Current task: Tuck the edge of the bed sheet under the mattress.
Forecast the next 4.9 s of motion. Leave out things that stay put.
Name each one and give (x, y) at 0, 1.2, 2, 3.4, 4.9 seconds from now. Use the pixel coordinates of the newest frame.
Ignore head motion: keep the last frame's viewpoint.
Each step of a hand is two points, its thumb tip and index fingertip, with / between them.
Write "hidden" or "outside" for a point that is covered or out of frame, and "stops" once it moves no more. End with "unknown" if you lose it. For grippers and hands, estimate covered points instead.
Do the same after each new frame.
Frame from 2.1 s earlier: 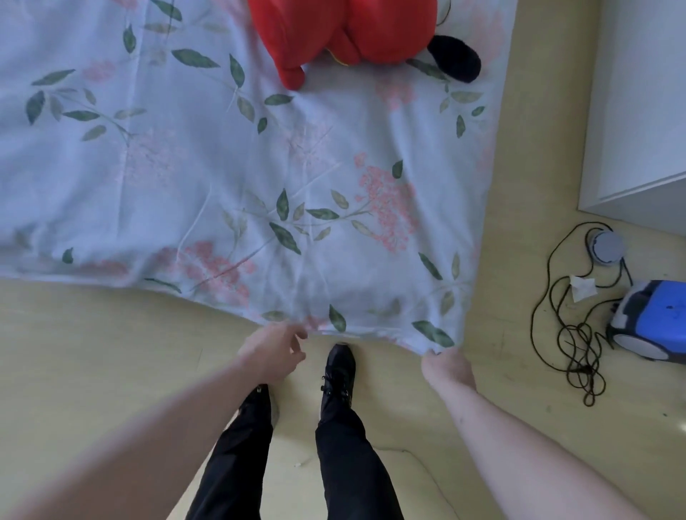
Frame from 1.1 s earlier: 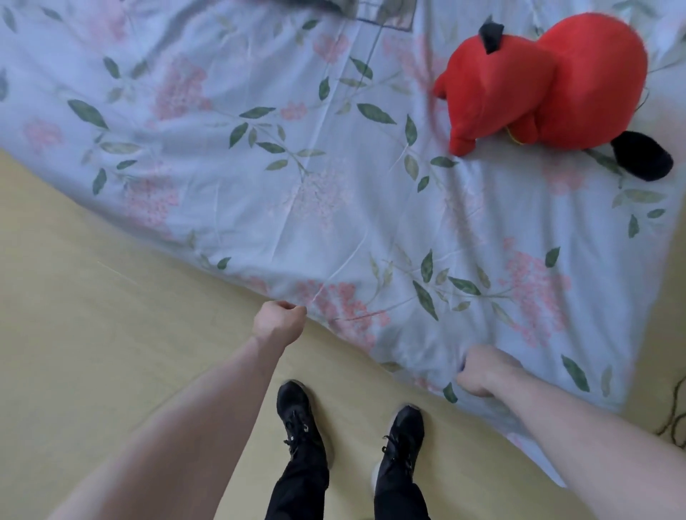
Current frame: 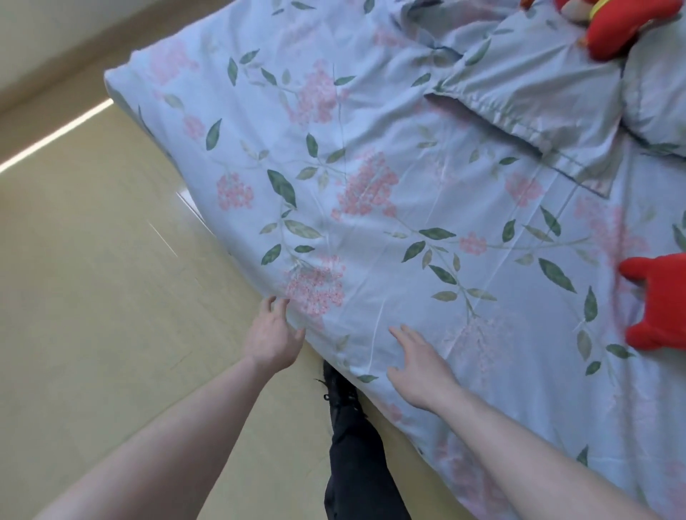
floral bed sheet: (429, 236) (429, 236) (302, 65) (240, 28) (481, 186)
left hand: (302, 323)/(285, 296) (108, 196)/(118, 190) (136, 93)/(147, 75) (84, 60)/(81, 66) outside
right hand: (393, 363)/(390, 322) (195, 184)/(211, 158) (208, 156)/(216, 158) (139, 96)/(149, 87) outside

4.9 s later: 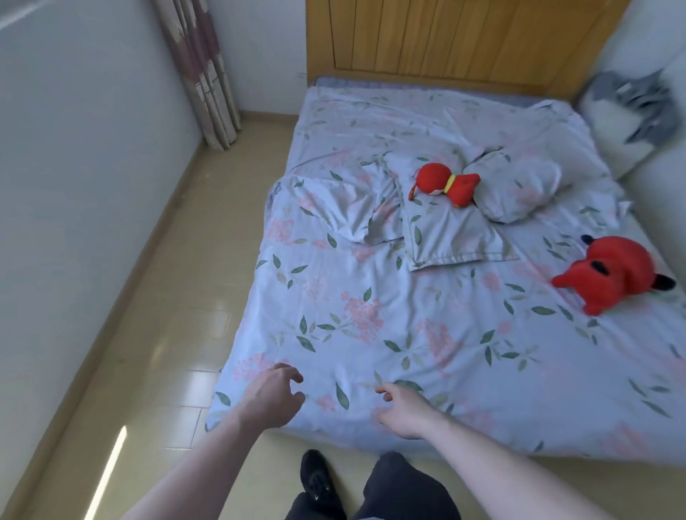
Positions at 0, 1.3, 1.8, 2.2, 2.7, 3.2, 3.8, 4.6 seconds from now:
floral bed sheet: (450, 295) (450, 295) (450, 295) (450, 295) (450, 295) (450, 295) (450, 295) outside
left hand: (303, 390)/(305, 376) outside outside outside outside outside outside outside
right hand: (379, 412)/(380, 388) outside outside outside outside outside outside outside

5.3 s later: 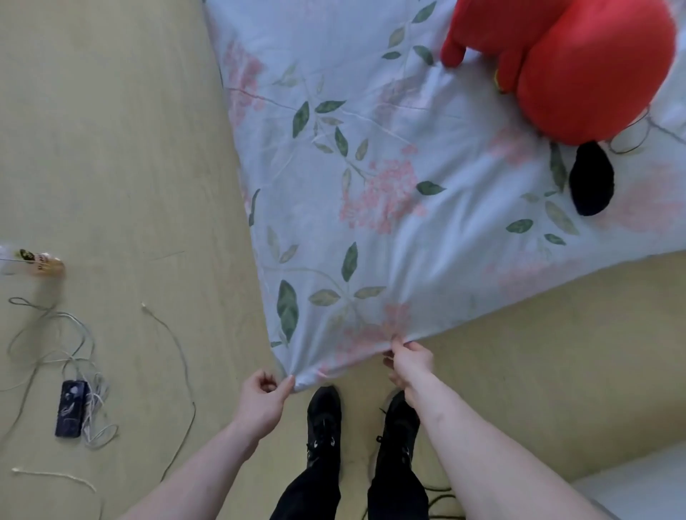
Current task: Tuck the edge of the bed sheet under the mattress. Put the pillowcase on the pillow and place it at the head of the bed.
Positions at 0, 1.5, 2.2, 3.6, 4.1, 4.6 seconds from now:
floral bed sheet: (418, 172) outside outside outside outside outside
left hand: (293, 378)/(282, 388) (684, 229)/(667, 214) outside/(676, 90) outside outside outside
right hand: (395, 338)/(387, 348) outside outside outside outside outside

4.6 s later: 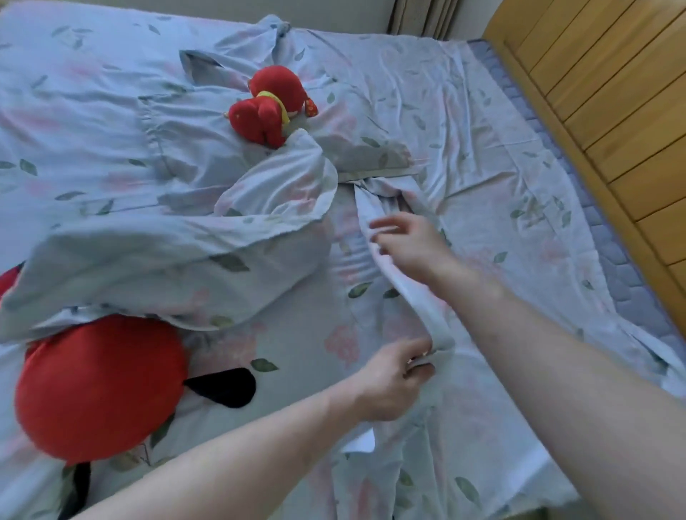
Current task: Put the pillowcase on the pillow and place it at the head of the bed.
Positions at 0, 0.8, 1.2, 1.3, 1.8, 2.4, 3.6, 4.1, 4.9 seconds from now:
floral bed sheet: (343, 322) (446, 329) (536, 322) (583, 320) outside outside outside outside (655, 310)
left hand: (422, 365)/(420, 368) (405, 399)/(424, 397) (525, 392)/(534, 376) (593, 405)/(594, 385) outside outside outside outside outside/(678, 304)
right hand: (380, 244)/(370, 235) (545, 369)/(543, 375) outside outside outside outside outside outside (685, 383)/(678, 379)

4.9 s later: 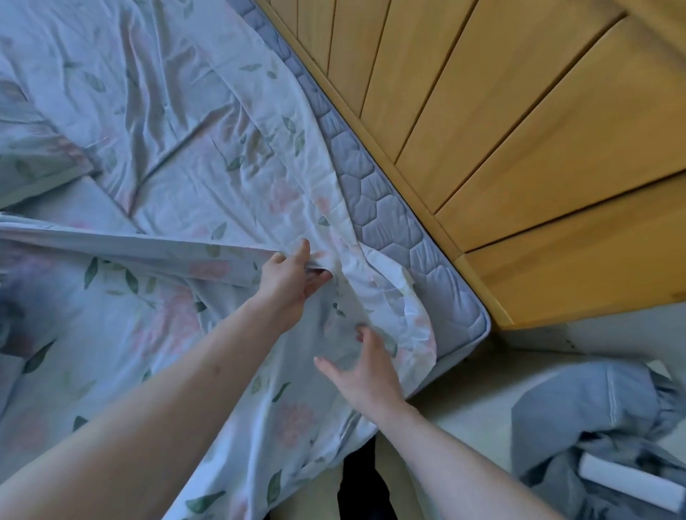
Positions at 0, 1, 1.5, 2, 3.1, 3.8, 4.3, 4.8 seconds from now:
floral bed sheet: (182, 322) (305, 342) (354, 327) (331, 317) (335, 322) (364, 318) (336, 304) (303, 288)
left hand: (306, 241)/(305, 257) (369, 238)/(362, 251) (442, 231)/(427, 246) (357, 259)/(366, 231) (425, 260)/(403, 262) (443, 237)/(440, 244) (373, 238)/(378, 219) (259, 237)/(257, 218)
right hand: (315, 355)/(354, 328) (470, 304)/(468, 338) (509, 314)/(505, 330) (446, 354)/(466, 349) (485, 338)/(495, 356) (506, 379)/(498, 377) (467, 332)/(478, 329) (405, 252)/(414, 238)

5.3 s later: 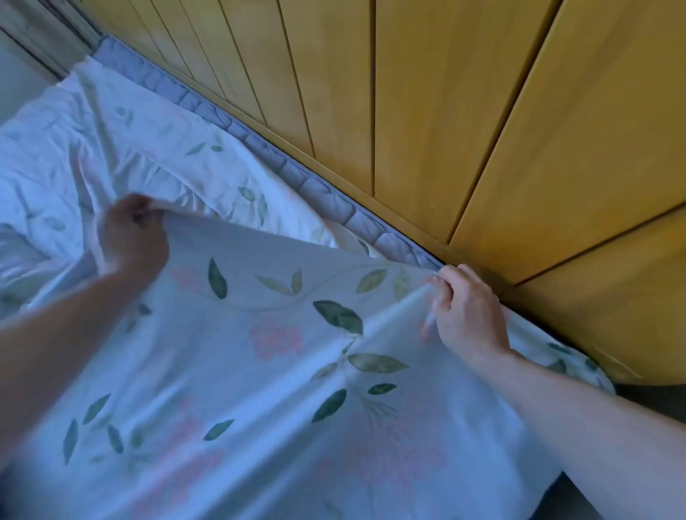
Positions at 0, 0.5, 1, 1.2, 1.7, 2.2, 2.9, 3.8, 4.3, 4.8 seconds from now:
floral bed sheet: (279, 365) (288, 375) (371, 387) (389, 391) (418, 394) (400, 411) (290, 418) (223, 503) (226, 515) outside
left hand: (155, 208)/(162, 210) (293, 239)/(301, 215) (440, 312)/(446, 277) (435, 290)/(429, 290) (468, 288)/(462, 297) (478, 316)/(481, 300) outside outside outside outside
right hand: (443, 279)/(436, 293) (450, 293)/(451, 283) (620, 420)/(655, 408) (610, 409)/(607, 410) outside outside outside outside outside outside

